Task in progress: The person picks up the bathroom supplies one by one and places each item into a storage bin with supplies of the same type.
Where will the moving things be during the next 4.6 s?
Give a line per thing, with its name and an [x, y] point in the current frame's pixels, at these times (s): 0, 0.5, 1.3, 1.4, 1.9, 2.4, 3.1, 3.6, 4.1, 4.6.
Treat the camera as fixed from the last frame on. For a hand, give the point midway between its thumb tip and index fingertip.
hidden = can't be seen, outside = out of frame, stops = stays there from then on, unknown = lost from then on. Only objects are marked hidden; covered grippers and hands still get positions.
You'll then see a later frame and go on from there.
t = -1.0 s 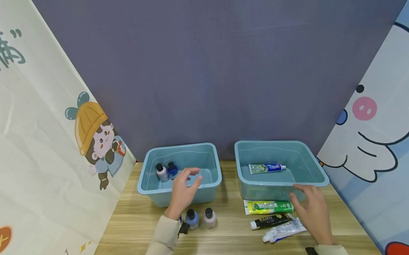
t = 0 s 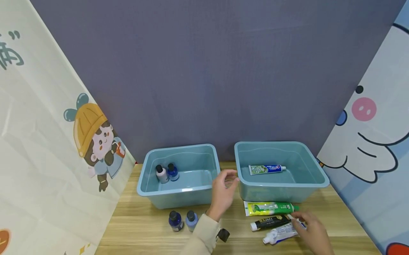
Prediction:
white toothpaste tube: [286, 232] [286, 232] [285, 234] [284, 234] [284, 235] [285, 236] [287, 232] [287, 223] [288, 213] [289, 204]
right hand: [295, 221] [292, 233] [292, 238] [292, 239] [289, 241] [289, 242] [294, 238] [297, 228] [296, 216] [301, 208]

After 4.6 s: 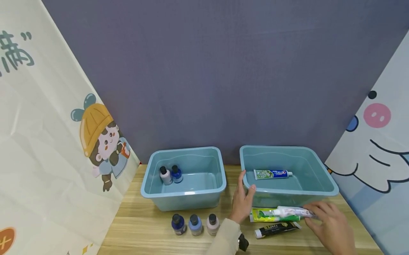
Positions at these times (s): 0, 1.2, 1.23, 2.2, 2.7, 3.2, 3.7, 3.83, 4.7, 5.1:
white toothpaste tube: [297, 212] [296, 188] [296, 187] [290, 171] [287, 167] [282, 166] [278, 166] stops
right hand: [309, 216] [309, 189] [309, 188] [301, 173] [298, 169] [292, 167] [287, 167] stops

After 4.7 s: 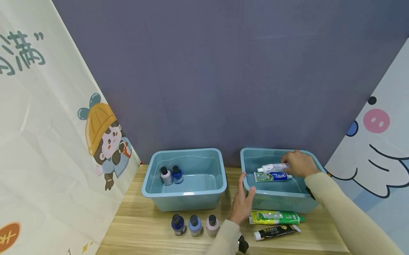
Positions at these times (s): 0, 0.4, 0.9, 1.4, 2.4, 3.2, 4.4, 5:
white toothpaste tube: [277, 167] [277, 168] [276, 170] [274, 170] [272, 172] [281, 186] stops
right hand: [286, 168] [287, 169] [288, 172] [286, 173] [283, 173] [280, 167] [295, 189] [289, 215]

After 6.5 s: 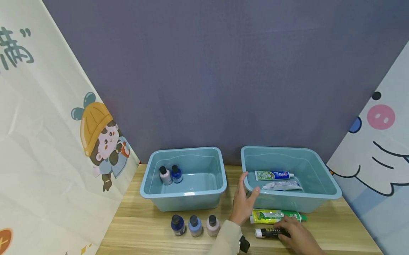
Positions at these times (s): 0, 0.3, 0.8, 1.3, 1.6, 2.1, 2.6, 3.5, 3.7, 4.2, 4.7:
black toothpaste tube: [278, 232] [279, 234] [278, 235] [278, 237] [279, 237] [279, 237] [281, 235] [286, 225] [287, 223] [289, 221] [292, 217]
right hand: [279, 237] [279, 240] [277, 241] [278, 243] [279, 243] [281, 244] [282, 241] [288, 231] [289, 228] [291, 225] [294, 222]

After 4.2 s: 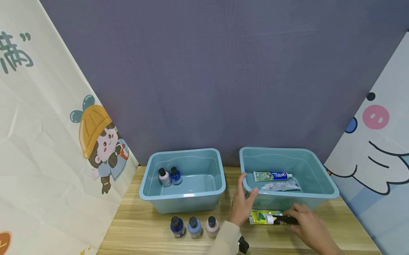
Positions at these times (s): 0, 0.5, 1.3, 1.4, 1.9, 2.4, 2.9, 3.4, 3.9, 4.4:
black toothpaste tube: [288, 220] [291, 217] [291, 212] [291, 210] [290, 205] [289, 202] [291, 198] [292, 192] [293, 189] [293, 186]
right hand: [290, 225] [293, 222] [293, 216] [293, 215] [292, 208] [292, 205] [294, 201] [295, 196] [294, 191] [295, 189]

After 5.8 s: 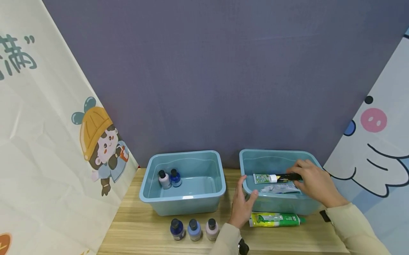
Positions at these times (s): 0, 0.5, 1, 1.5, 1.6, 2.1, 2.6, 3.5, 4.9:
black toothpaste tube: [291, 177] [291, 173] [290, 170] [290, 168] [290, 168] [288, 167] [287, 168] [282, 167] [278, 172]
right hand: [293, 180] [293, 176] [292, 173] [292, 172] [292, 171] [291, 170] [290, 170] [287, 170] [283, 176]

